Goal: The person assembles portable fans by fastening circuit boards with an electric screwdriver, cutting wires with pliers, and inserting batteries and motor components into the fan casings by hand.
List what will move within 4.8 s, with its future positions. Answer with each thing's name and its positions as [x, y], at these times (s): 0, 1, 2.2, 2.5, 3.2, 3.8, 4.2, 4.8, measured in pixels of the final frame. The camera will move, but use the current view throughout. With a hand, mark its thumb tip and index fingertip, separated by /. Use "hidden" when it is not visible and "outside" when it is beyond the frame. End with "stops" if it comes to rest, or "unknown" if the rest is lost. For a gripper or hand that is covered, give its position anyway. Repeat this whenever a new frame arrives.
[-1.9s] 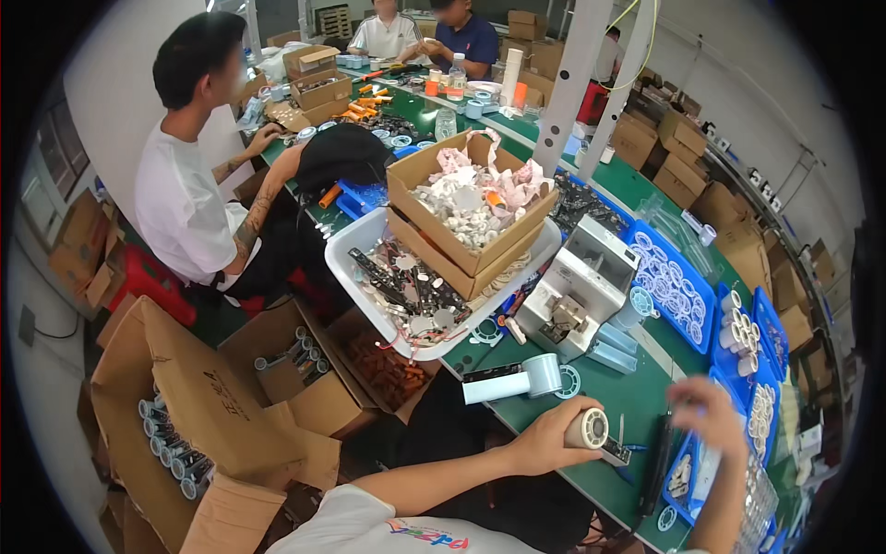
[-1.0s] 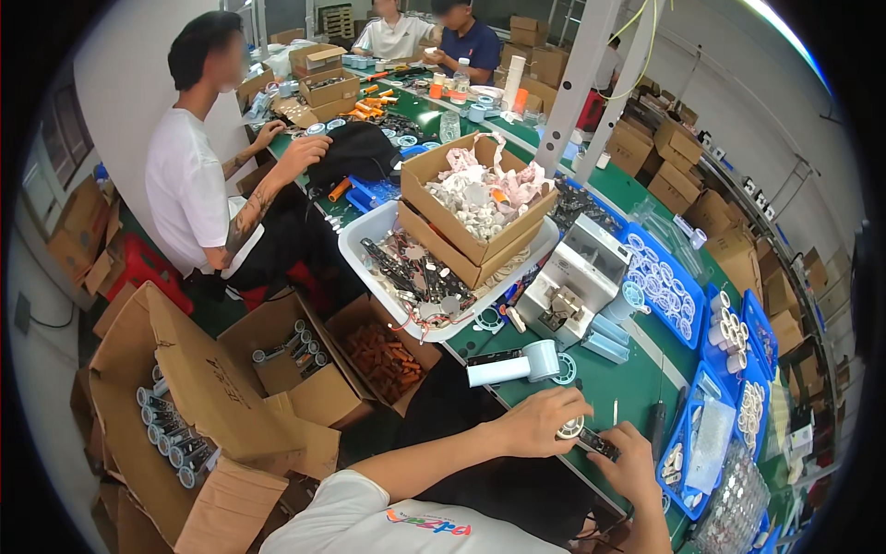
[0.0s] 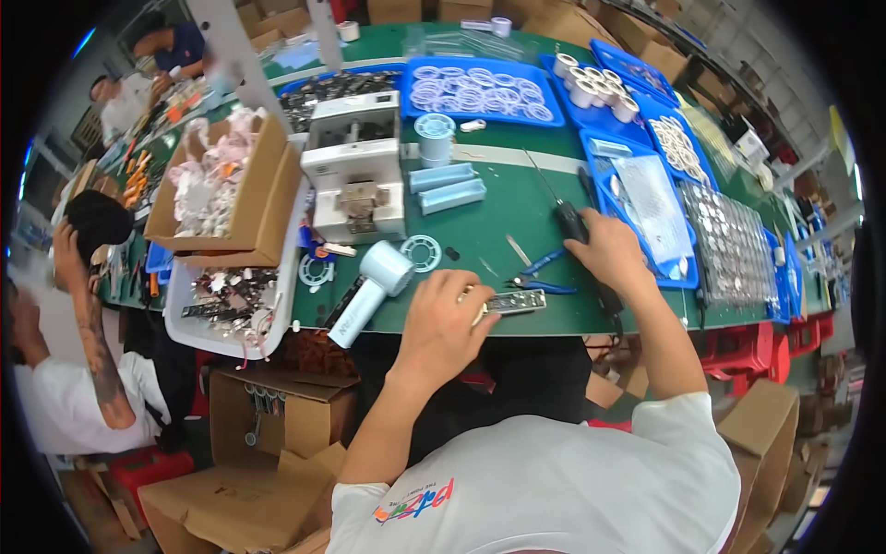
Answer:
cream portable fan casing: [485, 302] [475, 320] [475, 320] [475, 320] [475, 320] [508, 310] [516, 310] hidden
black electric screwdriver: [587, 253] [643, 323] [733, 328] [747, 338] [706, 373] [712, 270] [689, 265] [688, 266]
narrow black circuit board: [516, 301] [520, 320] [520, 320] [520, 320] [520, 320] [530, 308] [532, 310] hidden
left hand: [491, 316]/[489, 298] [605, 319]/[606, 298] [657, 346]/[668, 301] [676, 347]/[685, 306] [669, 387]/[683, 347] [517, 325]/[519, 293] [513, 321]/[509, 305] unknown
right hand: [576, 248]/[590, 230] [633, 351]/[627, 296] [776, 372]/[771, 284] [778, 378]/[779, 288] [762, 417]/[772, 399] [792, 287]/[761, 204] [751, 274]/[711, 206] [739, 257]/[703, 197]

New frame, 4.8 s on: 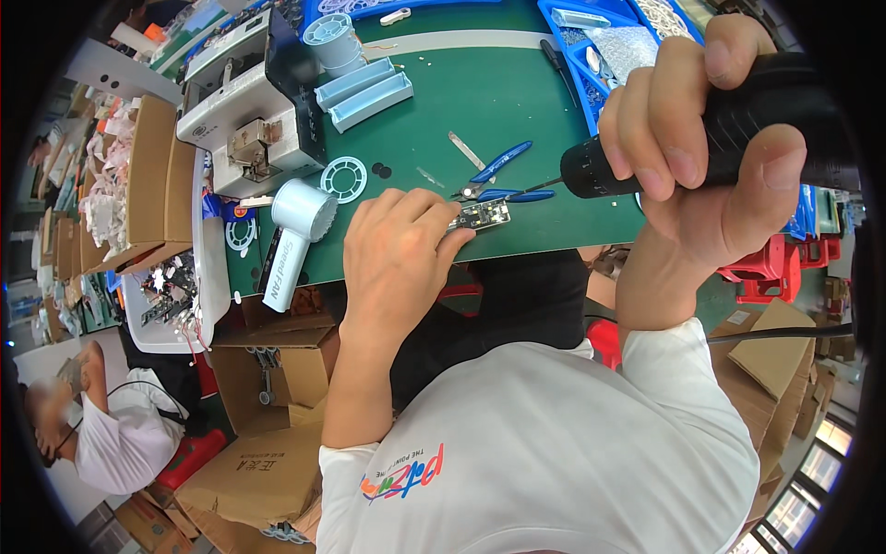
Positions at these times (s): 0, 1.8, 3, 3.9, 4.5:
cream portable fan casing: hidden hidden [374, 241] [369, 231] [391, 235]
black electric screwdriver: [706, 141] [712, 158] [732, 176] [793, 232] [758, 210]
right hand: [799, 139]/[710, 15] [809, 217]/[755, 83] [832, 262]/[823, 142] unknown

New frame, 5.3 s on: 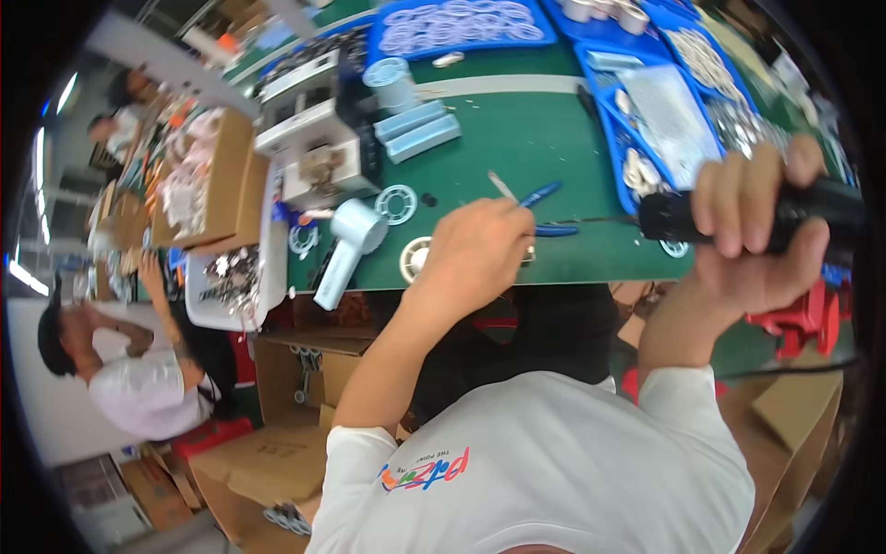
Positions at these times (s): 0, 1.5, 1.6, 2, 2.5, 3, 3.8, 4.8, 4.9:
cream portable fan casing: [418, 259] [417, 256] [417, 256] [416, 255] [429, 260] [414, 255] [423, 252] [476, 257] [474, 258]
black electric screwdriver: [741, 219] [706, 211] [707, 210] [697, 199] [727, 216] [754, 219] [812, 229] [623, 207] [607, 200]
left hand: [523, 242]/[520, 236] [524, 261]/[518, 247] unknown
right hand: [815, 248]/[794, 152] [775, 244]/[730, 128] [772, 238]/[731, 127] [760, 212]/[727, 119] [800, 241]/[769, 166] [826, 257]/[800, 156] [836, 210]/[828, 189] [745, 247]/[631, 86] [728, 226]/[596, 80]

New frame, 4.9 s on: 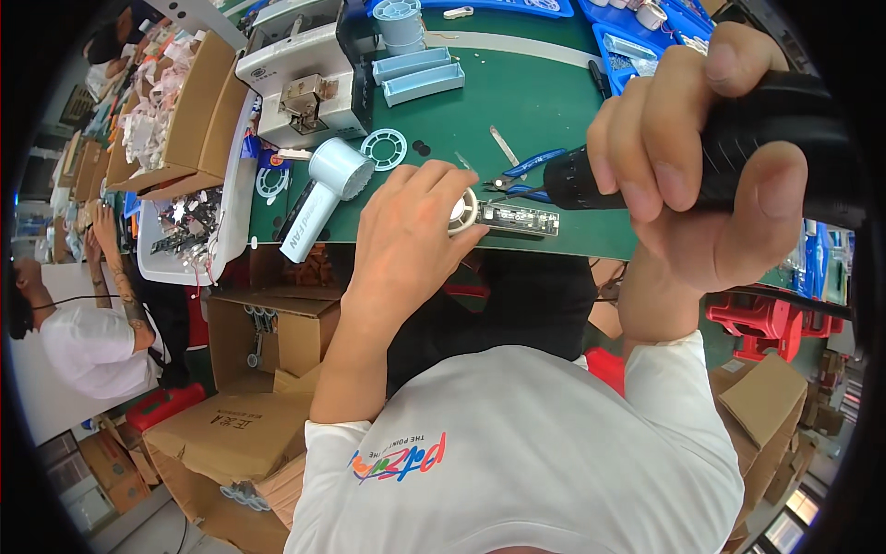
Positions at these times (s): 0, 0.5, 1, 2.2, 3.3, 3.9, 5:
black electric screwdriver: [699, 155] [685, 140] [662, 108] [809, 184] [696, 186] [676, 171] [811, 190]
right hand: [799, 210]/[721, 39] [757, 141]/[707, 48] [709, 29]/[652, 21] [827, 156]/[818, 139] [806, 272]/[745, 66] [688, 201]/[716, 90] unknown

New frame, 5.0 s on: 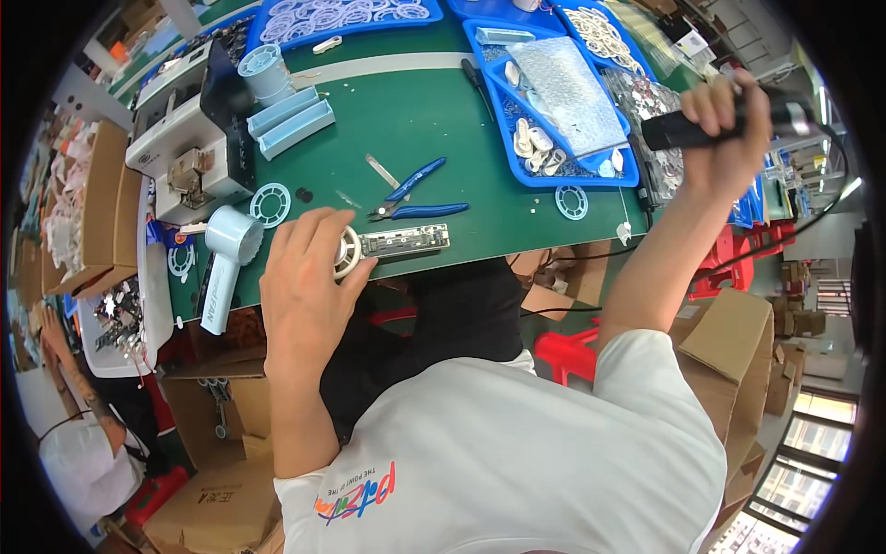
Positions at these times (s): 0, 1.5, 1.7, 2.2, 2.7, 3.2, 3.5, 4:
black electric screwdriver: [720, 122] [617, 56] [667, 58] [690, 69] [694, 68] [653, 68] [463, 100] [436, 98]
right hand: [768, 111]/[748, 91] outside [679, 10]/[648, 2] [693, 28]/[681, 28] [706, 33]/[696, 29] [643, 17]/[612, 16] [424, 96]/[440, 89] [425, 115]/[427, 82]

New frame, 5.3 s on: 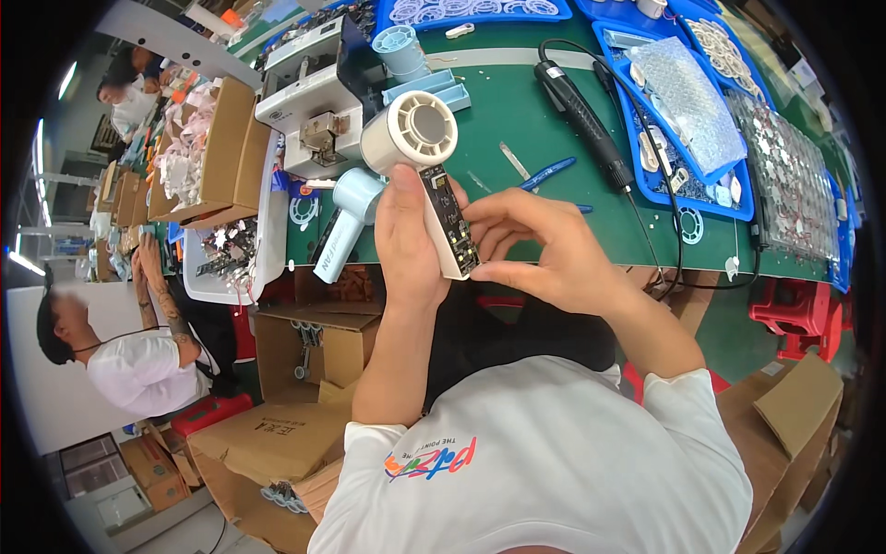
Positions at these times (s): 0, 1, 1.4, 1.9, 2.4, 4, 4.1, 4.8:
cream portable fan casing: [422, 155] [396, 179] [417, 174] [449, 167] [466, 162] [486, 187] stops
blue-handled cutting pliers: [548, 180] [551, 191] [588, 186] [588, 186] [588, 186] [573, 198] [574, 197] [553, 217]
narrow black circuit board: [451, 219] [423, 239] [451, 236] [490, 217] [499, 209] hidden hidden [496, 263]
left hand: [389, 174]/[446, 181] [373, 194]/[421, 188] [400, 190]/[446, 189] [441, 178]/[469, 174] [458, 169]/[477, 164] [471, 221]/[479, 214] [476, 219]/[484, 213] [507, 223]/[500, 211]
right hand: [484, 281]/[467, 227] [574, 209]/[562, 176] [499, 271]/[504, 251] [509, 269]/[528, 261] [506, 248]/[509, 255] [582, 224]/[584, 184] [587, 219]/[590, 173] [546, 232]/[546, 199]

